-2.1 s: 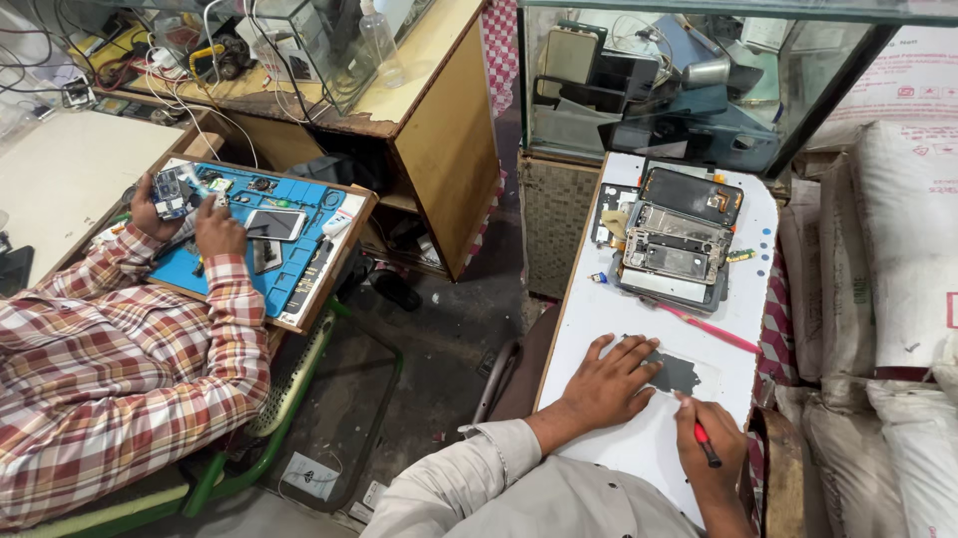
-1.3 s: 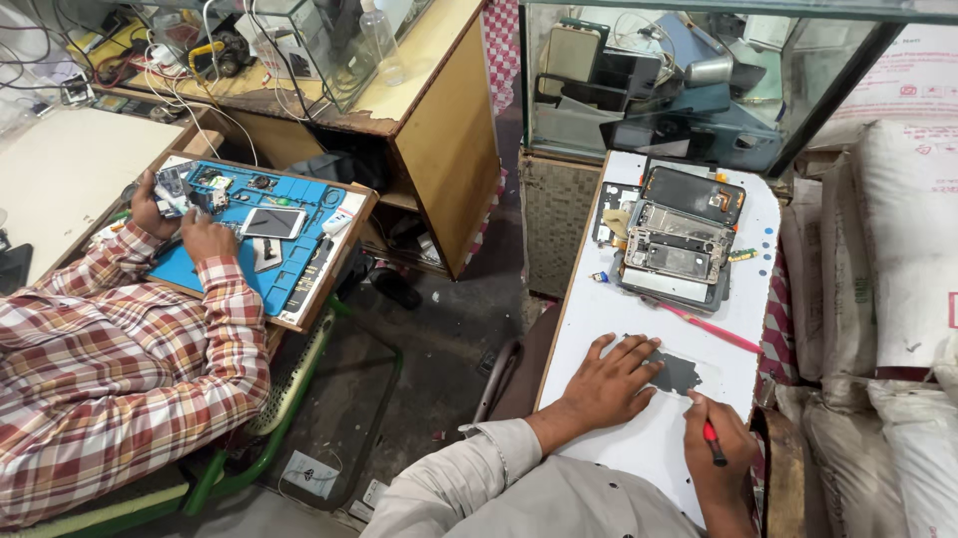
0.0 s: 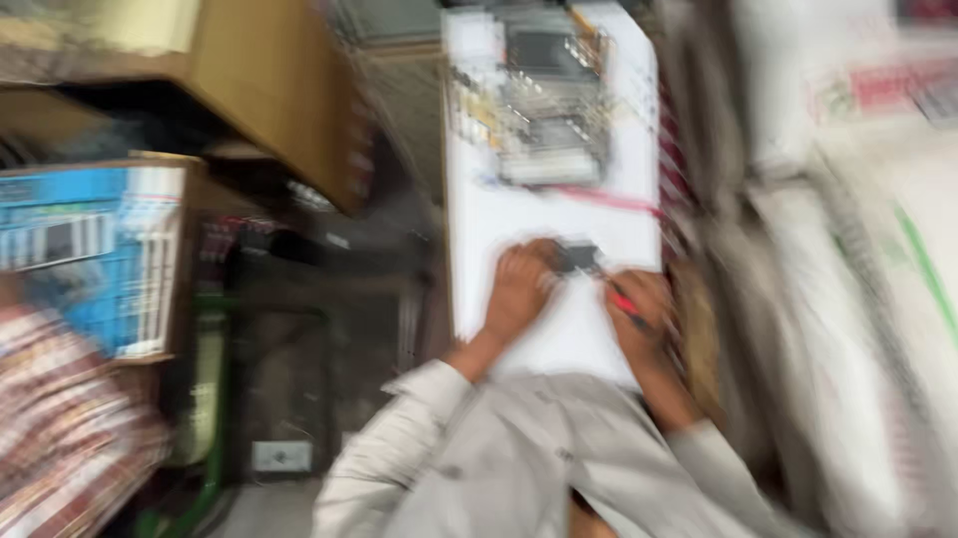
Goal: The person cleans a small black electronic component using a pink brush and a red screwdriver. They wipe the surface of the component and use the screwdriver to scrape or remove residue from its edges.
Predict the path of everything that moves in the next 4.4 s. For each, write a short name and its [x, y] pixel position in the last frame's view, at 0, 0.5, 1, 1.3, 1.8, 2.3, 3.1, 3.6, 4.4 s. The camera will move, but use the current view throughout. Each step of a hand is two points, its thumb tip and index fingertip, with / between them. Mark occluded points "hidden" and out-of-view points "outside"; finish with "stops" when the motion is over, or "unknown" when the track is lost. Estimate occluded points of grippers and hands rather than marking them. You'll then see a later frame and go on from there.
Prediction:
clear phone back panel with black patch: [573, 257] [597, 263] [585, 260] [575, 256] [572, 266] [570, 260] [575, 267] [580, 277] [583, 274]
red and black screwdriver: [624, 305] [658, 308] [644, 292] [628, 291] [633, 293] [621, 295] [637, 289] stops
left hand: [561, 279]/[556, 250] [587, 292]/[578, 257] [576, 294]/[573, 264] [570, 294]/[570, 275] [568, 297]/[560, 276] [570, 295]/[561, 275] [571, 299]/[564, 274] [572, 300]/[566, 277] [575, 297]/[565, 269]
right hand: [606, 284]/[609, 276] [631, 283]/[637, 277] [621, 273]/[626, 267] [612, 274]/[618, 266] [614, 277]/[611, 277] [603, 286]/[605, 273] [610, 272]/[615, 260] [617, 269]/[612, 262] [616, 266]/[611, 266]

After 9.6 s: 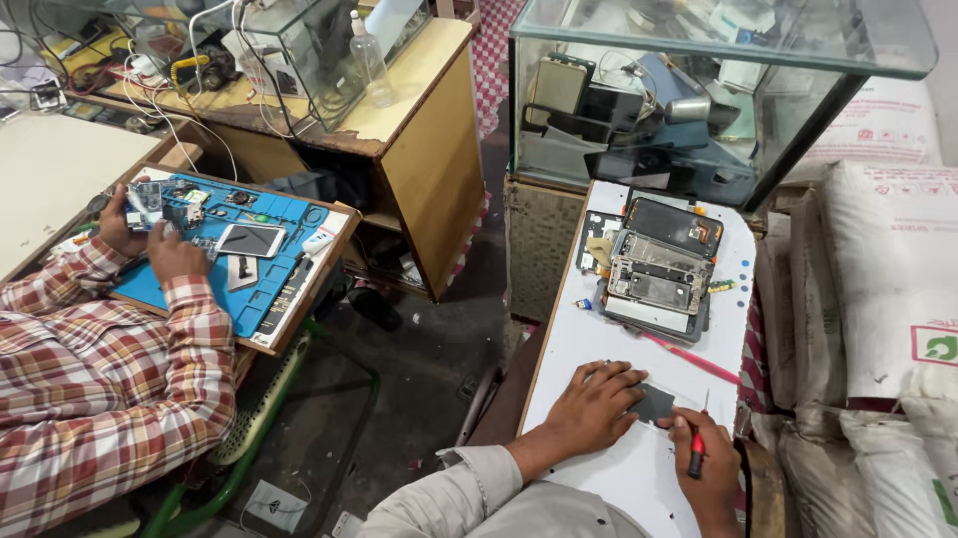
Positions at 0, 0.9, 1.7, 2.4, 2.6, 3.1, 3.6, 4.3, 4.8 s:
red and black screwdriver: [698, 445] [694, 446] [693, 445] [694, 445] [694, 446] [694, 444] [694, 444] [715, 472] [714, 469]
right hand: [678, 419]/[674, 411] [673, 419]/[674, 411] [672, 419]/[673, 411] [673, 418]/[674, 411] [673, 418]/[674, 411] [673, 418]/[674, 409] [672, 418]/[674, 408] [711, 433]/[676, 419] [706, 422]/[680, 432]

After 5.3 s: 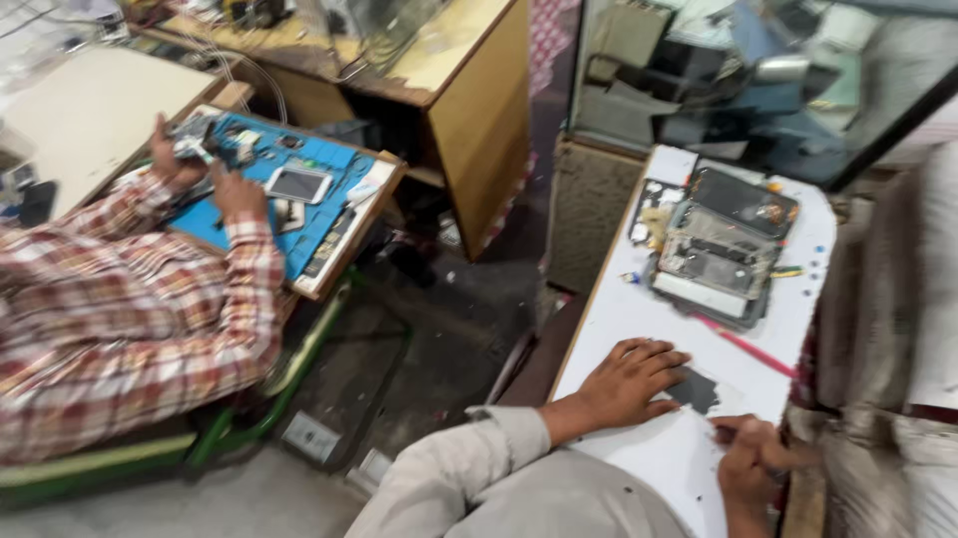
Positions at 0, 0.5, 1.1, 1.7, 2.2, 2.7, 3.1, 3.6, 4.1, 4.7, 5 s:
clear phone back panel with black patch: [690, 387] [688, 391] [679, 379] [679, 379] [679, 379] [679, 379] [679, 379] [687, 363] [662, 363] [668, 376] [664, 373]
red and black screwdriver: [763, 460] [752, 456] [754, 445] [765, 445] [752, 448] [754, 437] [761, 442] [750, 441] [742, 432] [728, 426] [709, 423]
left hand: [675, 408]/[681, 374] [676, 413]/[681, 380] [704, 421]/[703, 409] unknown
right hand: [752, 417]/[720, 424] [747, 413]/[719, 419] [742, 411]/[749, 401] [752, 416]/[754, 402] [745, 414]/[741, 405] [747, 405]/[740, 399] [754, 417]/[753, 405] [739, 409]/[737, 399] [723, 410]/[737, 398] [692, 410]/[716, 381] [666, 414]/[692, 388]

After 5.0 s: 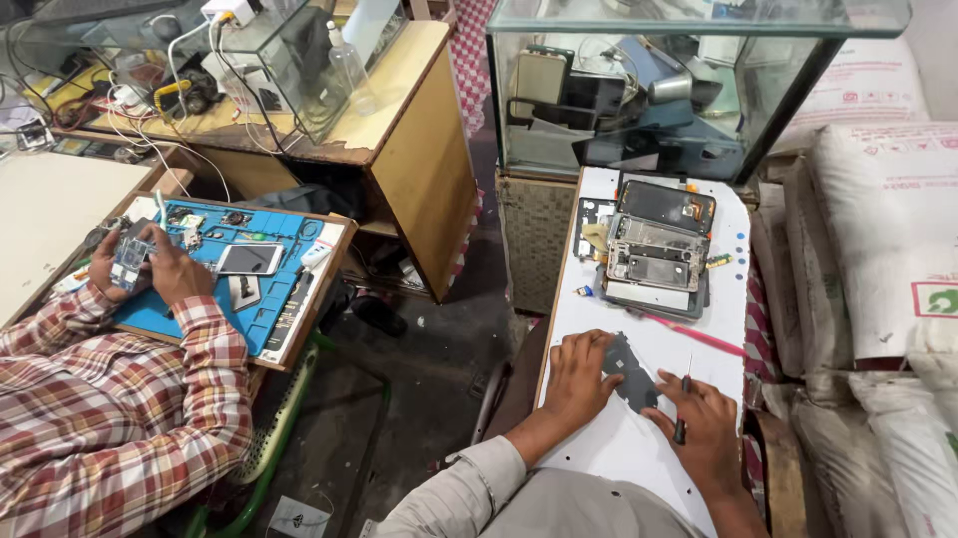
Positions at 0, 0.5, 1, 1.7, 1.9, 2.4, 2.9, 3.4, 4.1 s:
red and black screwdriver: [683, 414] [672, 425] [684, 417] [720, 388] [723, 361] [703, 324] [694, 336] stops
left hand: [620, 382]/[611, 337] [625, 377]/[618, 332] [626, 389]/[632, 364] [588, 338]/[612, 337] [591, 340]/[619, 343] stops
right hand: [643, 414]/[659, 384] [638, 421]/[655, 391] [656, 406]/[662, 383] [715, 390]/[715, 369] [704, 369]/[726, 367] [706, 338]/[712, 319] [698, 347]/[706, 337] stops

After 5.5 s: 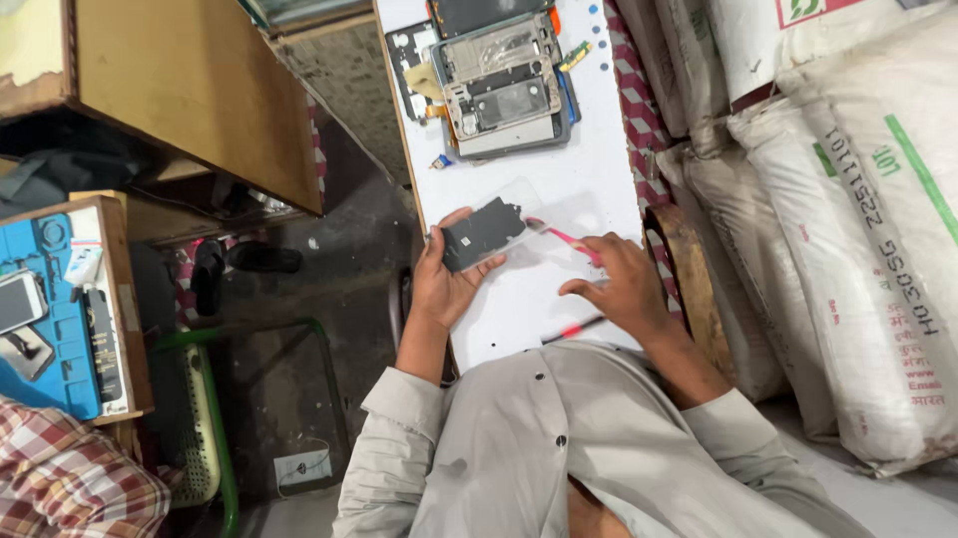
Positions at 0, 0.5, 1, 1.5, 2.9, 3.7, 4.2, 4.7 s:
clear phone back panel with black patch: [485, 232] [488, 229] [467, 229] [474, 229] [541, 240] [579, 252] [568, 242] [551, 238]
red and black screwdriver: [570, 330] [572, 343] [551, 181] stops
pink brush: [570, 242] [598, 335] [563, 209] [554, 197] [545, 262] [605, 271] [601, 251] [601, 231]
left hand: [431, 225]/[470, 211] [434, 224]/[469, 202] [414, 226]/[443, 199] [419, 226]/[454, 203] [473, 262]/[518, 216] [510, 248]/[552, 216] [507, 255]/[549, 215] [488, 250]/[530, 201]
right hand: [557, 293]/[582, 247] [606, 344]/[608, 323] [553, 225]/[576, 229] [550, 213]/[569, 212] [578, 287]/[571, 285] [609, 290]/[601, 286] [605, 274]/[590, 271] [582, 268]/[575, 271]

